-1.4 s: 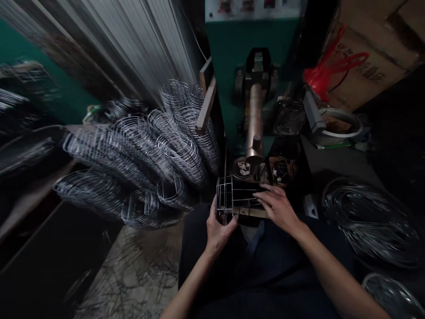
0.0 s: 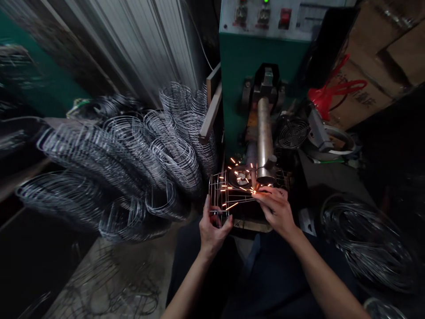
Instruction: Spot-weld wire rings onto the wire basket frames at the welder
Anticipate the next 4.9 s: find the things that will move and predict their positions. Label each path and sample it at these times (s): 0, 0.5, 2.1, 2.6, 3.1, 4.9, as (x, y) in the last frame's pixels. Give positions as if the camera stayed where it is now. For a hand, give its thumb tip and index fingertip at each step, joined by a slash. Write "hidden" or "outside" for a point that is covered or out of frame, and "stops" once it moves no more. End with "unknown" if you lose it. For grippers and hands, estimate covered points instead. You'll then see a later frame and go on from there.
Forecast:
wire basket frame: hidden hidden (156, 202) (159, 199) (203, 224) hidden
left hand: (231, 216)/(209, 196) (230, 210)/(209, 191) (158, 210)/(150, 205) (151, 187)/(146, 185) (206, 236)/(198, 220) unknown
right hand: (260, 200)/(253, 197) (266, 194)/(263, 194) (265, 227)/(265, 226) unknown

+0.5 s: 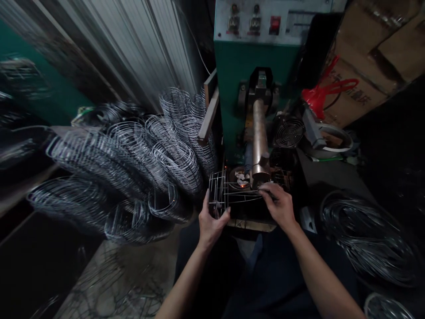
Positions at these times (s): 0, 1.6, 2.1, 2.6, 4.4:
wire basket frame: hidden (159, 203) (161, 199) (203, 221) hidden
left hand: (229, 207)/(209, 190) (160, 210)/(152, 206) (152, 188)/(148, 186) (206, 231)/(199, 217) unknown
right hand: (263, 190)/(260, 191) (265, 223)/(265, 223) unknown

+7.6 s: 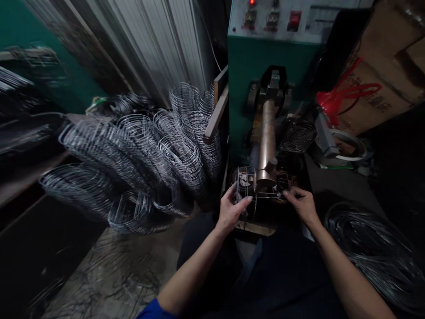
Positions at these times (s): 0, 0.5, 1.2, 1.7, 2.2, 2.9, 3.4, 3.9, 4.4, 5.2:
wire basket frame: (248, 190) (246, 192) (250, 195) (245, 196) (247, 212) (243, 211) (246, 204) (246, 201) (247, 200) (249, 204)
wire ring: (266, 195) (267, 193) (271, 194) (268, 198) (279, 222) (262, 220) (263, 212) (264, 209) (266, 207) (268, 206)
wire ring: hidden hidden hidden (386, 254) (295, 196) (263, 204) (263, 200) (264, 198) (265, 195) (269, 196)
left hand: (251, 197)/(239, 181) (249, 203)/(236, 183) (253, 205)/(240, 186) (251, 212)/(239, 193) (250, 232)/(236, 206) (246, 231)/(232, 206) (248, 224)/(234, 201) (250, 221)/(235, 199) (251, 216)/(237, 196) (243, 235)/(233, 204)
right hand: (283, 192)/(293, 201) (301, 196)/(302, 195) (323, 219)/(329, 221) (354, 214)/(352, 214) (334, 201)/(328, 207) (289, 208)/(301, 220) (286, 203)/(300, 214) (287, 198)/(300, 209) (287, 196)/(300, 207) (299, 203)/(295, 205)

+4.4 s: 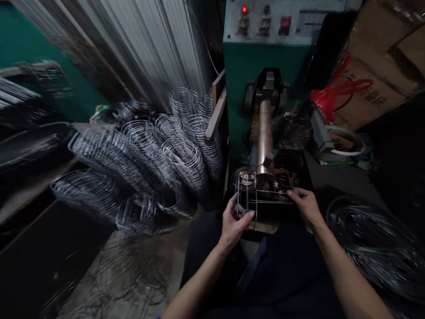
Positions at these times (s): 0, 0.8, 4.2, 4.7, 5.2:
wire basket frame: (249, 196) (251, 201) (261, 212) (245, 230) (245, 219)
left hand: (253, 211)/(239, 193) (246, 230)/(235, 201) (258, 251)/(256, 256) (246, 240)/(243, 221) (244, 233)/(232, 210)
right hand: (287, 191)/(300, 201) (299, 197)/(296, 200) unknown

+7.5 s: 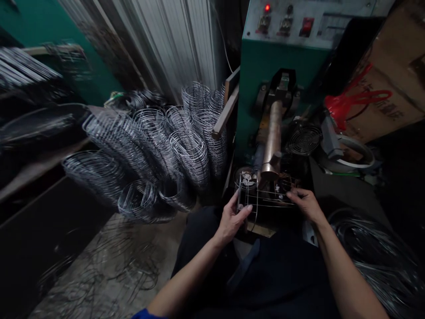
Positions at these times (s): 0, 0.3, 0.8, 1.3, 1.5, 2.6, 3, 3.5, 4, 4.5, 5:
wire basket frame: (256, 195) (256, 194) (257, 194) (257, 196) (256, 193) (257, 184) (260, 190) (256, 208) (259, 296) (256, 288) (253, 280)
wire ring: (268, 203) (268, 203) (269, 204) (267, 204) (265, 202) (266, 194) (269, 198) (265, 220) (260, 287) (258, 275) (256, 263)
wire ring: (267, 192) (267, 192) (268, 192) (267, 192) (265, 190) (266, 184) (269, 189) (267, 199) (262, 269) (262, 258) (258, 246)
left hand: (251, 206)/(240, 187) (252, 205)/(241, 187) (251, 204)/(244, 188) (251, 206)/(243, 190) (250, 203)/(242, 188) (252, 192)/(245, 180) (252, 193)/(245, 183) (239, 215)/(236, 206) (228, 261)/(229, 254) (254, 222)/(257, 217) (246, 208)/(246, 210)
right hand: (287, 193)/(296, 202) (287, 192)/(297, 201) (290, 192)/(297, 198) (281, 198)/(285, 206) (278, 196)/(283, 204) (278, 187)/(283, 195) (294, 194)/(294, 192) (301, 211)/(295, 206) (269, 232)/(267, 237) (277, 228)/(272, 216) (267, 211)/(264, 210)

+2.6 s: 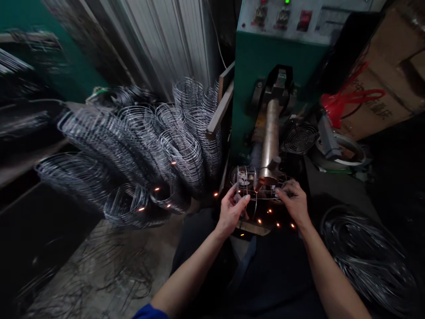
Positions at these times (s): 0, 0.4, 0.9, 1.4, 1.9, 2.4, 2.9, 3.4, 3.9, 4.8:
wire basket frame: (254, 186) (257, 192) (254, 211) (258, 303) (255, 294) (252, 287) (257, 268) (259, 270) (259, 267) (260, 281)
wire ring: (264, 197) (267, 201) (263, 223) (259, 293) (257, 280) (254, 269) (259, 250) (261, 250) (261, 248) (261, 272)
wire ring: (264, 186) (266, 191) (265, 201) (261, 275) (260, 263) (257, 251) (260, 232) (261, 231) (261, 230) (264, 249)
left hand: (249, 196)/(241, 182) (249, 197)/(242, 185) (237, 221)/(233, 210) (226, 270)/(227, 261) (251, 226)/(254, 220) (244, 212)/(243, 214) (241, 196)/(241, 198) (241, 194)/(242, 197) (243, 195)/(243, 197) (236, 217)/(236, 204)
right hand: (276, 189)/(281, 196) (292, 195)/(291, 193) (299, 212)/(293, 206) (267, 235)/(265, 241) (275, 230)/(269, 219) (264, 214)/(262, 212) (263, 197)/(263, 200) (263, 195)/(264, 202) (269, 200)/(272, 209) (297, 237)/(290, 229)

